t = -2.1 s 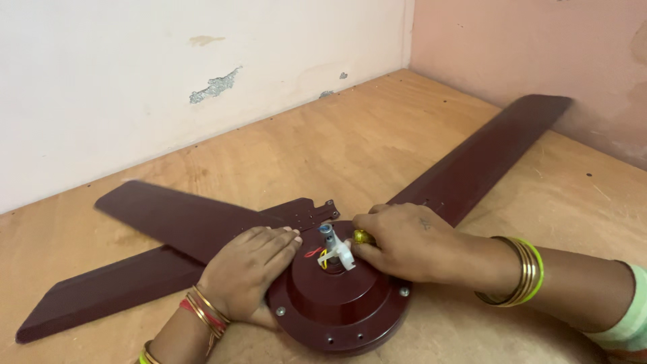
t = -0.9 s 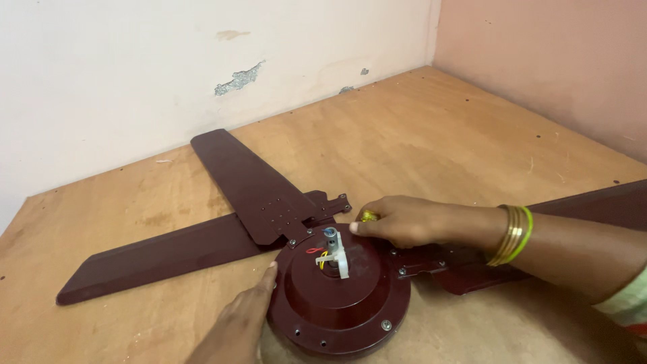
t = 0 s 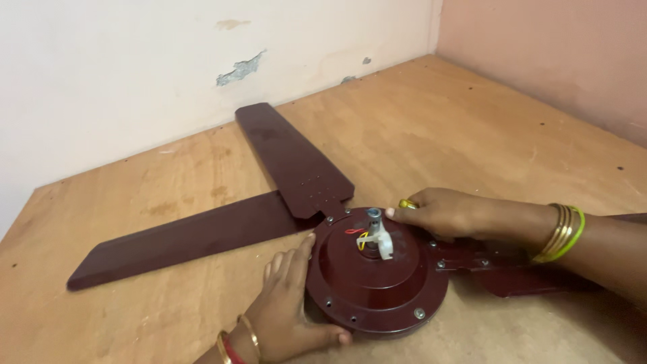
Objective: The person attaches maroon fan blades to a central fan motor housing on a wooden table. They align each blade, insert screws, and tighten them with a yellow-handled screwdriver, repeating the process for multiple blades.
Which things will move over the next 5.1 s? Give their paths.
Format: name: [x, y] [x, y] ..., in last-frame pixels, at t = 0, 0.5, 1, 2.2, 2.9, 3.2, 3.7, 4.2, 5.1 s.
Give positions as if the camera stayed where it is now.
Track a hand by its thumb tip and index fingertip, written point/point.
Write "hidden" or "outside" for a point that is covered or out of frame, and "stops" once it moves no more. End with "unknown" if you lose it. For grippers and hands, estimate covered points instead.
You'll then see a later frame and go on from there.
maroon fan motor housing with two attached blades: [376, 269] [368, 285] [418, 249] [448, 214] [444, 217] [450, 217] [451, 212] [454, 210] [457, 211]
loose maroon fan blade: [202, 235] [202, 235] [202, 235] [202, 235] [202, 235] [202, 235] [202, 235] [202, 235] [216, 225]
yellow-handled screwdriver: [407, 205] [400, 217] hidden hidden [419, 144] [423, 149] [431, 140] [437, 134] [443, 135]
small silver screw: hidden hidden [344, 316] [344, 316] hidden hidden hidden [365, 263] [370, 246]
left hand: [348, 344]/[308, 236] [325, 353]/[304, 241] [362, 298]/[354, 199] [390, 240]/[380, 185] [345, 315]/[358, 306] [347, 305]/[348, 299] [342, 298]/[356, 287] [353, 281]/[369, 268] [346, 210]/[340, 175]
right hand: [390, 212]/[402, 236] [381, 225]/[400, 238] [430, 192]/[433, 222] [460, 165]/[481, 190] [406, 160]/[421, 165] [407, 162]/[429, 166] [414, 152]/[423, 159] [420, 145]/[427, 153] [421, 145]/[428, 152]

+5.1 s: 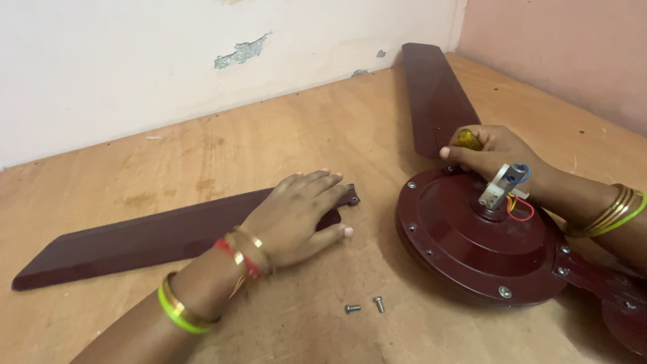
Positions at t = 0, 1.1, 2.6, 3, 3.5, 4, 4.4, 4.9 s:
loose maroon fan blade: [184, 233] [215, 236] [198, 240] [199, 243] [195, 243] [202, 241] [195, 242] [195, 242]
yellow-handled screwdriver: [470, 142] [449, 155] [385, 258] [381, 257] [386, 264] stops
left hand: [346, 226]/[341, 182] [390, 220]/[373, 178] [333, 235]/[360, 195] [335, 247]/[359, 206] [333, 260]/[364, 214] [357, 247]/[365, 214] [358, 246]/[360, 209] [358, 249]/[361, 210]
right hand: [443, 151]/[449, 160] [428, 171]/[426, 157] [410, 265]/[390, 250] [402, 267]/[388, 249] [401, 270]/[393, 256] [406, 269]/[400, 254] stops

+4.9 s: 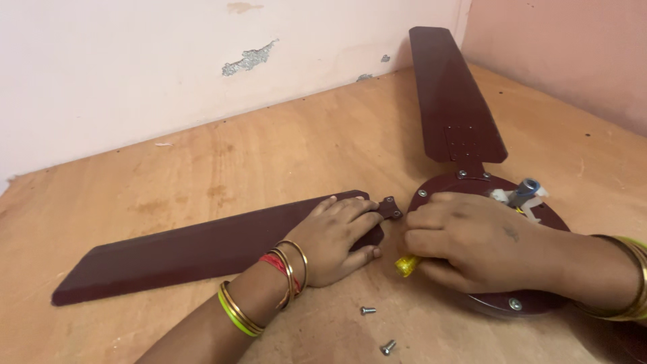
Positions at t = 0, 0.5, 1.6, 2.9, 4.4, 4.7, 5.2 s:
yellow-handled screwdriver: [409, 264] [407, 269] [407, 270] [408, 270] [424, 244] [426, 242] [428, 221]
right hand: [424, 269]/[421, 255] [422, 277]/[420, 260] [422, 276]/[418, 261] [424, 278]/[416, 263] [410, 251]/[418, 233] [412, 250]/[416, 232] [414, 245]/[409, 229]

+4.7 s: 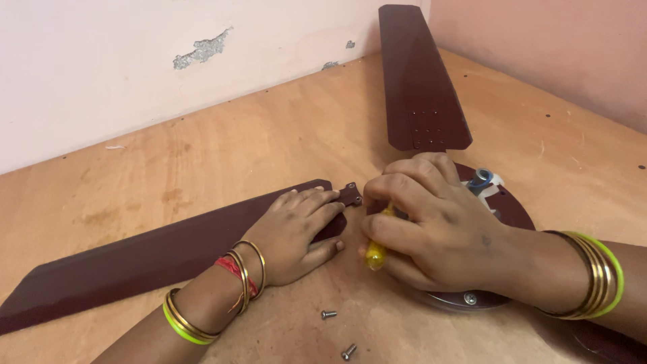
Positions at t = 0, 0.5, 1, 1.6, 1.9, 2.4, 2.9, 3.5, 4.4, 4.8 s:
yellow-handled screwdriver: [381, 239] [382, 217] [378, 246] [378, 246] [378, 250] [374, 241] [496, 77] [438, 134] [427, 148] [408, 162]
right hand: [368, 248]/[369, 229] [369, 243]/[362, 226] [366, 240]/[361, 220] [366, 242]/[361, 222] [371, 248]/[367, 224] [362, 253]/[353, 233] [478, 75]/[471, 69] [411, 161]/[430, 129] [406, 178]/[415, 137] [407, 188]/[390, 133]

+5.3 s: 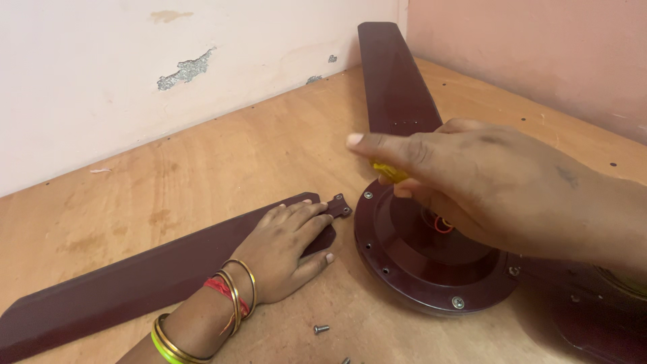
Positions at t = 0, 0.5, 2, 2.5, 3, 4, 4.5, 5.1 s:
yellow-handled screwdriver: [392, 173] hidden hidden [416, 158] [411, 156] [403, 152] [393, 163] [414, 168]
right hand: [423, 196]/[367, 138] [421, 212]/[353, 198] [428, 205]/[369, 176] [405, 187]/[390, 130] [402, 223]/[362, 180] [408, 172]/[365, 128] [415, 184]/[366, 130] [436, 175]/[378, 137]

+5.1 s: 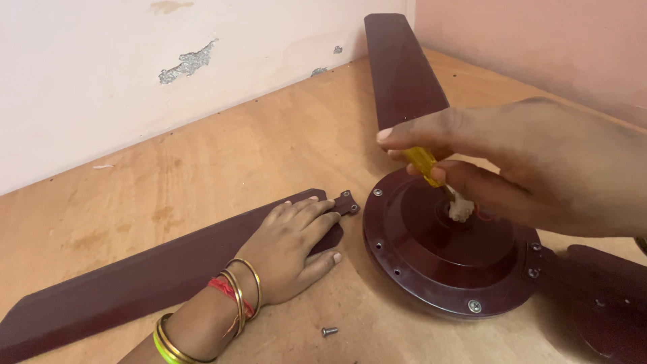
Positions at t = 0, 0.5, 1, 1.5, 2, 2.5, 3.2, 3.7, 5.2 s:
yellow-handled screwdriver: [427, 167] [410, 173] [396, 190] [391, 200] [391, 202] [385, 203] [389, 208] [390, 210] [406, 256]
right hand: [451, 175]/[389, 134] [410, 197]/[372, 146] [396, 194]/[368, 131] [385, 214]/[372, 156] [388, 217]/[377, 162] [393, 213]/[363, 156] [391, 222]/[362, 163] [407, 207]/[366, 164] [399, 239]/[418, 215]

